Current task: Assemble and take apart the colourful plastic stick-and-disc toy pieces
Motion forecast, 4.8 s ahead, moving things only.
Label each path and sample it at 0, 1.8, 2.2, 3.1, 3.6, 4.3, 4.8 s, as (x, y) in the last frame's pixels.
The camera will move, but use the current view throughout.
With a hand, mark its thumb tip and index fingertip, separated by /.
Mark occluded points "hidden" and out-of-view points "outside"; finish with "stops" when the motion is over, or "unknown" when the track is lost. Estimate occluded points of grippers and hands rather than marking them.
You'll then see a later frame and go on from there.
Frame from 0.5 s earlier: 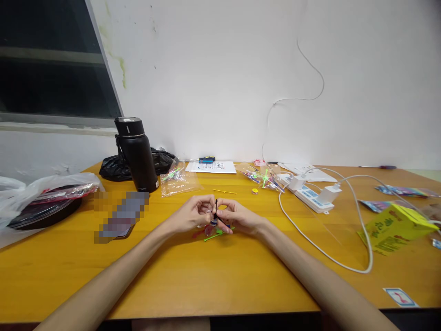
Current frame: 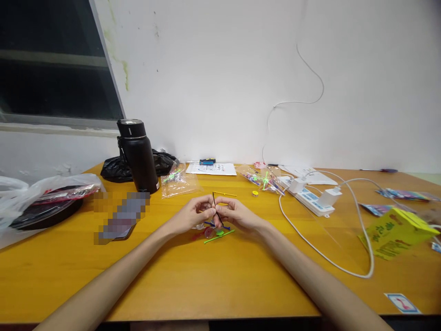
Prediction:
black toy stick: (214, 203) (224, 195) stops
black toy disc: hidden hidden (202, 199) (217, 204) (232, 188) (252, 185) (247, 188)
left hand: (218, 210)/(217, 215) (204, 195)/(205, 196) (212, 201)/(207, 199) (213, 209)/(218, 197) (205, 209)/(214, 208) (208, 212)/(217, 213) (215, 223)/(220, 219)
right hand: (217, 208)/(211, 211) (235, 196)/(234, 197) (236, 193)/(235, 192) (216, 209)/(218, 206) (234, 191)/(227, 183) (254, 189)/(251, 185) (249, 190)/(245, 187)

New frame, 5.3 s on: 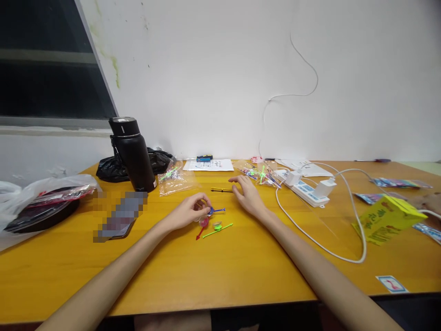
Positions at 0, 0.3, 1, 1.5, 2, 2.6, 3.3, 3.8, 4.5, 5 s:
blue toy stick: (216, 211) (215, 199) (212, 201) (213, 200) (213, 197) (213, 200) (216, 197) (216, 201) (214, 196) (214, 187)
blue toy disc: (210, 211) (210, 202) (210, 198) (210, 195) (211, 195) (212, 199) (215, 202) (214, 206) (199, 199) (190, 192)
left hand: (213, 210)/(212, 208) (210, 200)/(211, 200) (209, 197)/(208, 195) (212, 200)/(208, 189) (212, 199)/(211, 191) (212, 198)/(210, 194) (218, 204)/(214, 201) (218, 209)/(212, 204) (205, 191)/(206, 197) (204, 187)/(201, 192)
right hand: (234, 186)/(229, 184) (227, 190)/(221, 190) (213, 203)/(211, 201) (215, 199)/(212, 190) (213, 203)/(211, 192) (216, 199)/(210, 194) (217, 199)/(214, 200) (217, 204)/(213, 204) (219, 198)/(217, 197) (227, 188)/(224, 186)

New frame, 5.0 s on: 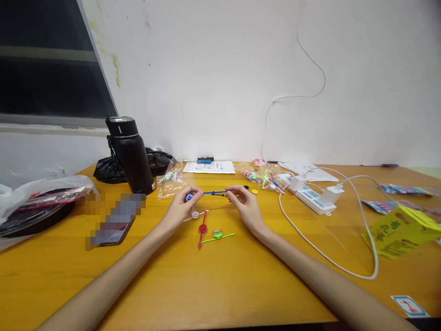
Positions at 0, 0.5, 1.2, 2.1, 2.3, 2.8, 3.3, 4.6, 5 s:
blue toy stick: (214, 192) (222, 194) hidden (223, 195) stops
blue toy disc: (189, 197) (186, 195) (210, 203) (236, 184) (244, 180) (249, 195) hidden (250, 197) (250, 197)
white toy stick: (195, 216) (195, 216) hidden hidden hidden hidden (199, 199) (218, 210) (219, 203)
white toy disc: (195, 214) (195, 214) hidden hidden hidden hidden (197, 195) (215, 210) (209, 211)
left hand: (204, 192)/(201, 197) (197, 193)/(198, 193) (211, 205)/(217, 196) (204, 208)/(211, 204) (205, 208)/(211, 205) (205, 211)/(211, 208) (199, 189)/(199, 187) (218, 210)/(217, 211) (219, 209)/(218, 212)
right hand: (228, 193)/(226, 191) (234, 195)/(232, 195) (216, 212)/(209, 201) (238, 189)/(234, 182) (244, 184)/(244, 178) (250, 198)/(249, 195) (228, 205)/(223, 203) (220, 212)/(211, 205) (220, 208)/(217, 210)

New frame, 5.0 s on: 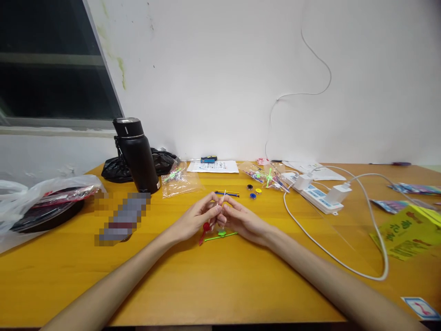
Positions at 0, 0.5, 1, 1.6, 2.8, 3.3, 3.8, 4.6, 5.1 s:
white toy stick: (223, 201) (223, 193) (218, 202) (221, 195) (226, 182) (226, 195) (225, 195) hidden hidden
left hand: (222, 207)/(221, 211) (214, 207)/(219, 203) (215, 199)/(213, 205) (211, 194)/(211, 201) (212, 198)/(212, 203) (213, 198)/(213, 204) (213, 199)/(214, 205) (217, 204)/(219, 197) (219, 210)/(222, 192)
right hand: (224, 206)/(220, 208) (227, 198)/(222, 198) (226, 202)/(223, 198) (233, 194)/(231, 197) (243, 185)/(241, 183) (238, 198)/(236, 199) (236, 199)/(234, 200) (219, 212)/(213, 201) (222, 211)/(217, 204)

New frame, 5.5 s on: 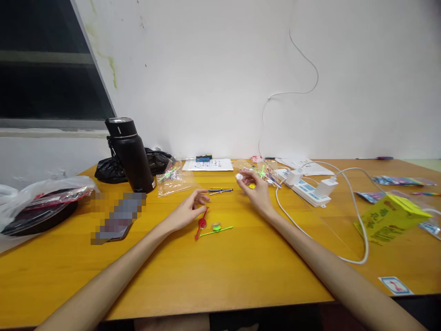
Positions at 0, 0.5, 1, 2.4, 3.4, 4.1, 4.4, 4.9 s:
white toy disc: (239, 177) (241, 186) hidden (240, 186) stops
red toy stick: (201, 224) (201, 224) (201, 222) (214, 200) (212, 213) (216, 209) (216, 211) (212, 196)
red toy disc: (202, 223) (202, 223) (202, 220) (214, 201) (213, 211) (214, 214) hidden hidden
left hand: (207, 207)/(209, 195) (210, 210)/(213, 203) (212, 213)/(213, 205) (215, 204)/(217, 201) (218, 215)/(217, 215) (220, 220)/(218, 221) (220, 224)/(219, 225) (206, 198)/(209, 199)
right hand: (240, 179)/(240, 174) (241, 185)/(242, 185) (242, 184)/(240, 184) (216, 205)/(215, 200) (218, 214)/(217, 215) (217, 222)/(219, 218) (217, 222)/(220, 219) (216, 203)/(212, 203)

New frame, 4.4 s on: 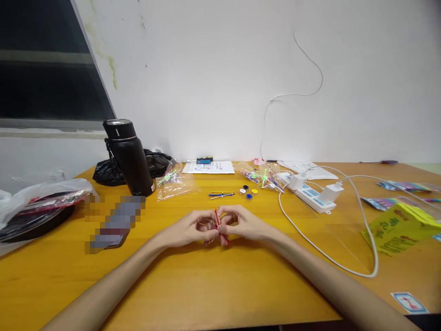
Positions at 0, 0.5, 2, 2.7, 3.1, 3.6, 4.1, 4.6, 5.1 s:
red toy stick: (218, 221) (215, 204) (231, 182) (221, 197) stops
red toy disc: hidden hidden hidden hidden hidden hidden (209, 203) (227, 199) (268, 175)
left hand: (222, 234)/(221, 234) (207, 205)/(210, 206) (201, 195)/(208, 202) (211, 211)/(216, 216) (212, 211)/(216, 217) (211, 211)/(216, 213) (212, 204)/(214, 200) (211, 206)/(216, 205) (212, 208)/(216, 210)
right hand: (219, 231)/(221, 228) (217, 210)/(213, 209) (234, 190)/(232, 190) (234, 198)/(229, 198) (233, 198)/(228, 192) (231, 198)/(226, 196) (218, 209)/(211, 200) (222, 204)/(229, 200) (263, 175)/(266, 172)

